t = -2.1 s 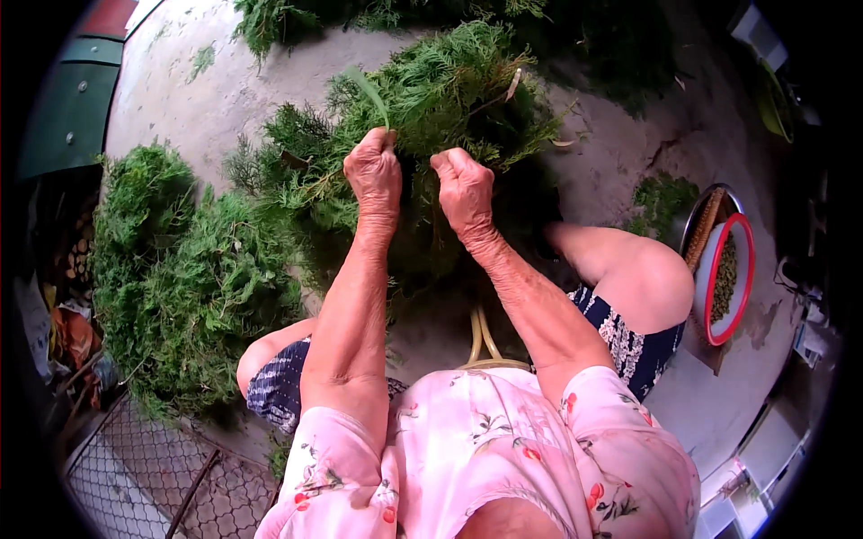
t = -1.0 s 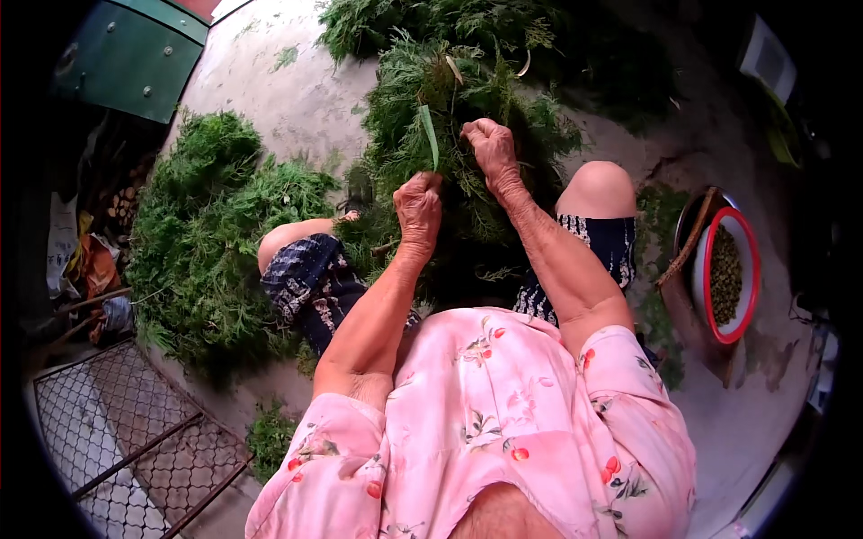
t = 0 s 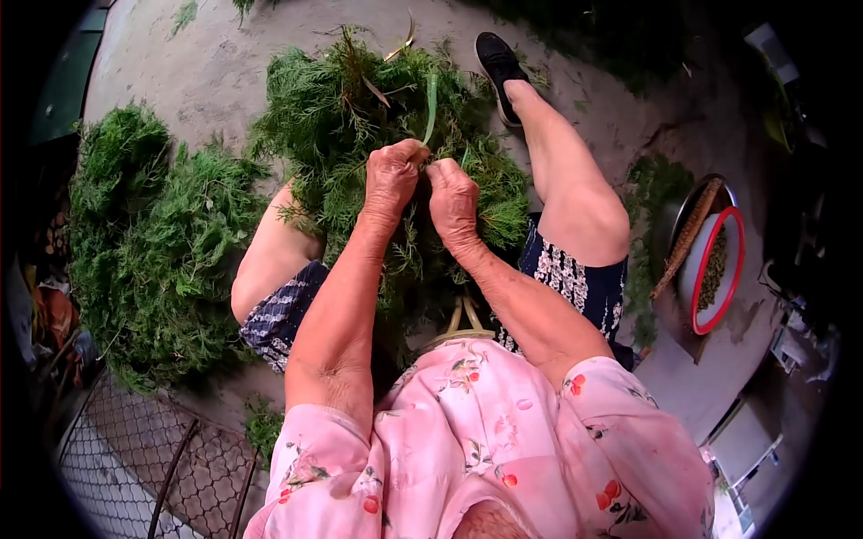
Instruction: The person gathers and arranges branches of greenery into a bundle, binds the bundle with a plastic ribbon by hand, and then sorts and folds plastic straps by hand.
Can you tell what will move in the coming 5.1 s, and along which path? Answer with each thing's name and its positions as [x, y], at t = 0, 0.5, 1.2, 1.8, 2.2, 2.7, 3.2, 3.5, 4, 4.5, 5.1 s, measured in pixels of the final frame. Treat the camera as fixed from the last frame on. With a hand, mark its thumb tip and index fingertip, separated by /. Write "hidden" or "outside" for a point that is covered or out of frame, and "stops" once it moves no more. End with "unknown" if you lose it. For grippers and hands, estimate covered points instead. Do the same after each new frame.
bundle of green cypress branches: [391, 175] [396, 168] [403, 159] [398, 155] [396, 153] [395, 155] [398, 152] [401, 153] stops
green plastic ribbon: [429, 129] [439, 128] [457, 144] [453, 148] [461, 146] [454, 148] [449, 141] [449, 141] [450, 150] [452, 140] [437, 160]
left hand: [425, 151]/[424, 150] [430, 153]/[435, 144] [455, 151]/[455, 153] [454, 148]/[461, 143] [454, 172]/[456, 168] [450, 180]/[452, 175] [441, 147]/[451, 134] [441, 139]/[445, 139] [444, 146]/[446, 142] [445, 153]/[451, 145] [420, 172]/[409, 180]
right hand: [430, 170]/[431, 175] [452, 158]/[458, 157] [475, 122]/[476, 105] [467, 159]/[465, 157] [460, 122]/[459, 135] [440, 139]/[451, 149] [459, 126]/[456, 128] [460, 130]/[457, 132] [458, 120]/[451, 122] [438, 129]/[445, 146] [449, 141]/[460, 150]

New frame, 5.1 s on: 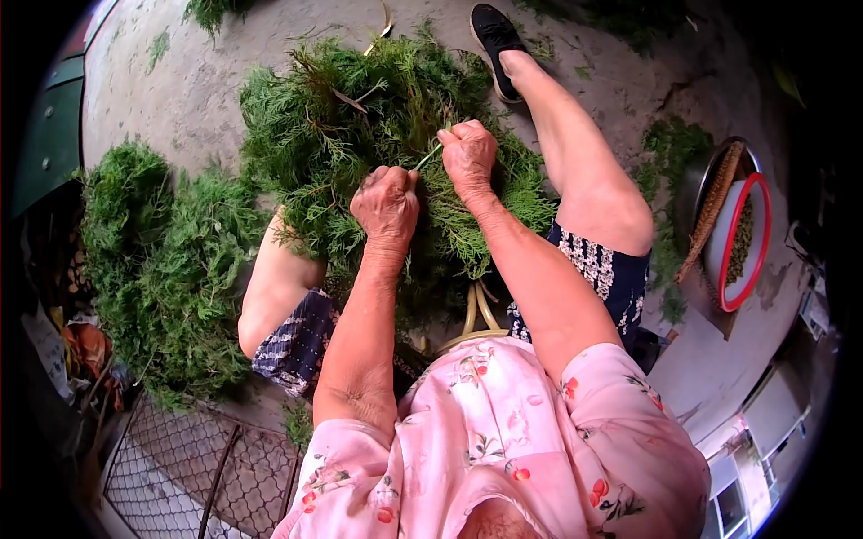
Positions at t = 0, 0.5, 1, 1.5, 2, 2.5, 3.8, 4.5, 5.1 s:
bundle of green cypress branches: [391, 162] [390, 163] [409, 158] [426, 136] [418, 136] [396, 161] [431, 133] [442, 126] [455, 126]
green plastic ribbon: [427, 158] [439, 144] [436, 162] [444, 143] [423, 134] [402, 169] [436, 137] [454, 133] [487, 93]
left hand: [411, 174]/[400, 184] [407, 139]/[428, 160] [399, 138]/[416, 184] [393, 122]/[403, 152] [356, 121]/[385, 137] [299, 155]/[335, 181] [361, 107]/[366, 140] [422, 67]/[430, 98] [481, 130]/[480, 123]
right hand: [438, 134]/[452, 142] [451, 116]/[439, 126] [445, 119]/[442, 135] [474, 106]/[468, 115] [470, 92]/[462, 103] [406, 90]/[404, 110] [477, 85]/[475, 99] [478, 117]/[468, 113] [486, 109]/[481, 113]

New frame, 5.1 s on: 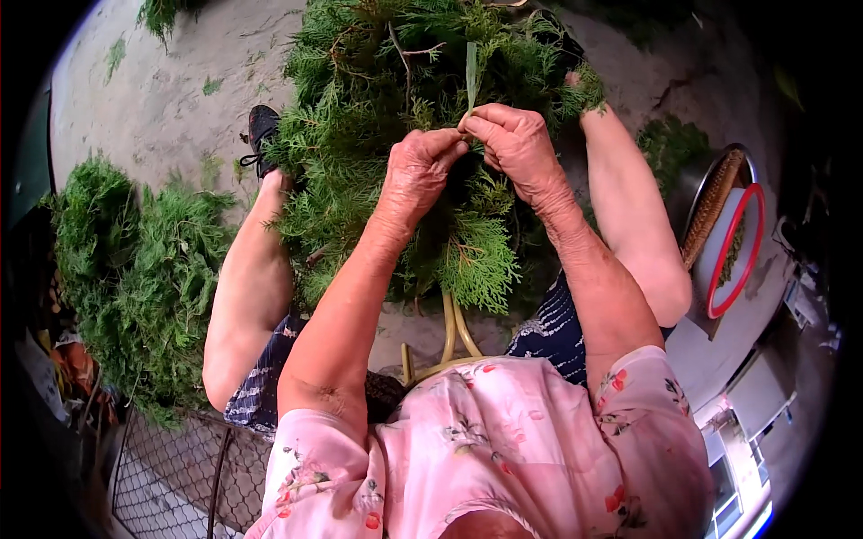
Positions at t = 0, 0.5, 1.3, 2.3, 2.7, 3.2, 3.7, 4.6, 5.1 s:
bundle of green cypress branches: [431, 141] [432, 139] [419, 162] [432, 135] stops
green plastic ribbon: [471, 101] [469, 95] [428, 97] [448, 101] [439, 122] [422, 116] [454, 131] [458, 140] [444, 146]
left hand: [462, 145]/[462, 135] [468, 138]/[472, 136] [420, 116]/[432, 120] [439, 122]/[439, 123] [442, 135]/[442, 128] [433, 126]/[430, 137] [430, 129]/[435, 128] [427, 136]/[427, 126] [419, 136]/[429, 128]
right hand: [469, 123]/[463, 126] [474, 124]/[465, 126] [444, 118]/[436, 134] [479, 97]/[466, 108] [414, 91]/[406, 93] [449, 133]/[442, 116] [482, 123]/[490, 120] [493, 168]/[494, 169] [444, 122]/[432, 123]

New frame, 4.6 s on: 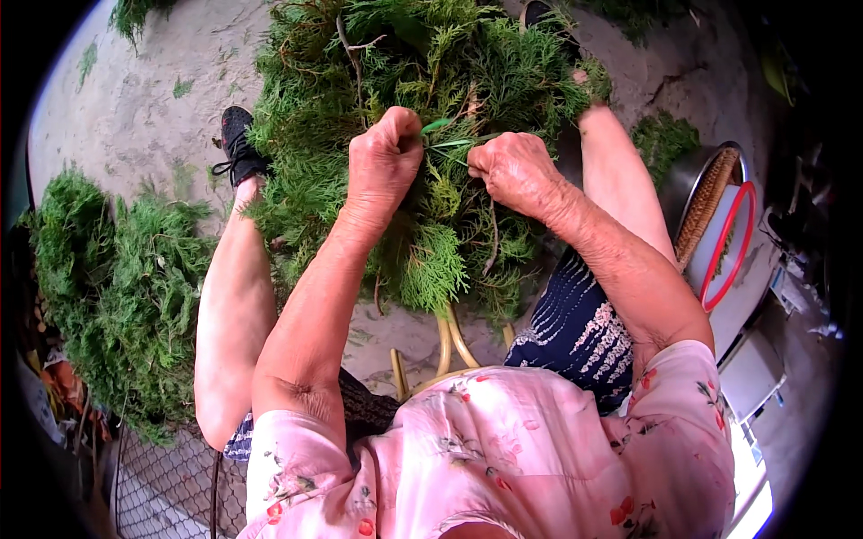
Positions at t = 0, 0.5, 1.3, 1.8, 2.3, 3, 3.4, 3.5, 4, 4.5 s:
bundle of green cypress branches: [421, 141] [417, 141] [415, 145] [415, 129] [420, 123] [436, 142] [450, 122] [458, 128] [448, 154] [458, 140]
green plastic ribbon: [448, 141] [433, 149] [418, 146] [411, 155] [405, 163] [465, 179] [533, 95] [540, 105] [434, 221] [427, 240]
left hand: [413, 138]/[413, 128] [405, 138]/[417, 130] [405, 162]/[407, 161] [406, 185]/[408, 181] [404, 246]/[378, 227] [414, 239]/[409, 229] [344, 229]/[329, 214] [333, 247]/[298, 247] [380, 268]/[401, 254] [381, 261]/[398, 248]
right hand: [485, 171]/[486, 172] [432, 123]/[419, 123] [446, 124]/[443, 119] [450, 129]/[447, 128] [421, 154]/[416, 147] [482, 180]/[488, 173] [550, 109]/[552, 123] [556, 122]/[556, 140] [444, 234]/[458, 234] [451, 262]/[457, 260]

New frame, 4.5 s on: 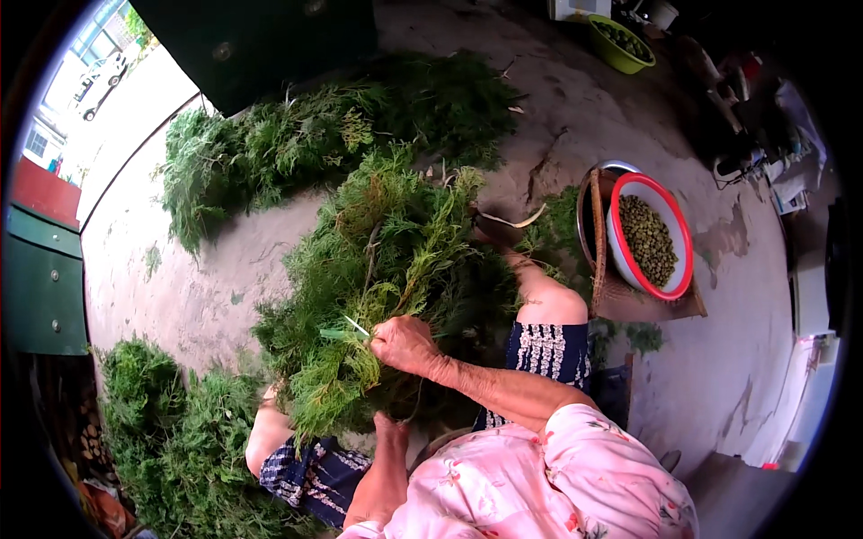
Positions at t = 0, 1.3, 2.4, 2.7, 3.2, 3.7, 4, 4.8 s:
bundle of green cypress branches: [388, 296] [394, 288] [392, 288] [346, 166] [347, 111] stops
green plastic ribbon: [361, 334] [370, 332] [365, 297] [332, 132] hidden hidden hidden hidden
left hand: [381, 391]/[393, 383] [386, 385]/[397, 377] [383, 373]/[394, 362] [315, 252]/[333, 231] [282, 259]/[287, 257] [350, 380]/[343, 368] [268, 431]/[248, 424] [277, 441]/[273, 439]
right hand: [375, 341]/[384, 344] [384, 341]/[393, 345] [384, 305]/[394, 313] [353, 140]/[360, 145] [410, 159]/[407, 154] [400, 338]/[397, 333] [401, 375]/[398, 369] [324, 392]/[322, 378]

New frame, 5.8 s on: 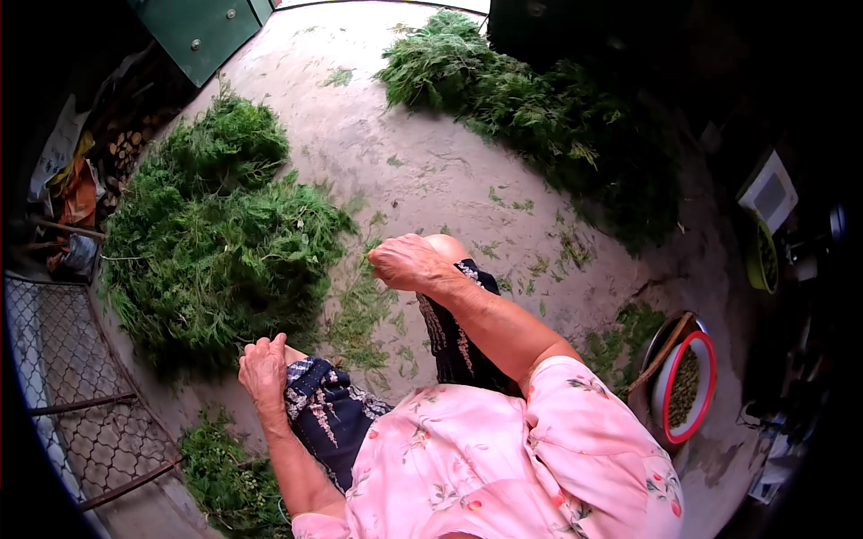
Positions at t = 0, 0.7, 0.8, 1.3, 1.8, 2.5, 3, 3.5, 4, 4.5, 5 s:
left hand: [280, 337]/[271, 347] [247, 393]/[247, 405] [247, 396]/[249, 409] [246, 397]/[250, 412] [252, 390]/[253, 404] [248, 398]/[251, 410] [247, 394]/[251, 407] [247, 397]/[251, 410] [247, 401]/[252, 415] [251, 398]/[251, 406] [252, 416]/[249, 425]
right hand: [387, 268]/[393, 268] [379, 250]/[379, 234] [378, 252]/[375, 235] [379, 244]/[371, 230] [378, 261]/[352, 256] [416, 218]/[410, 211] [399, 249]/[392, 245] [395, 252]/[387, 246] [354, 254]/[344, 248] [364, 246]/[355, 240] [359, 249]/[347, 243]

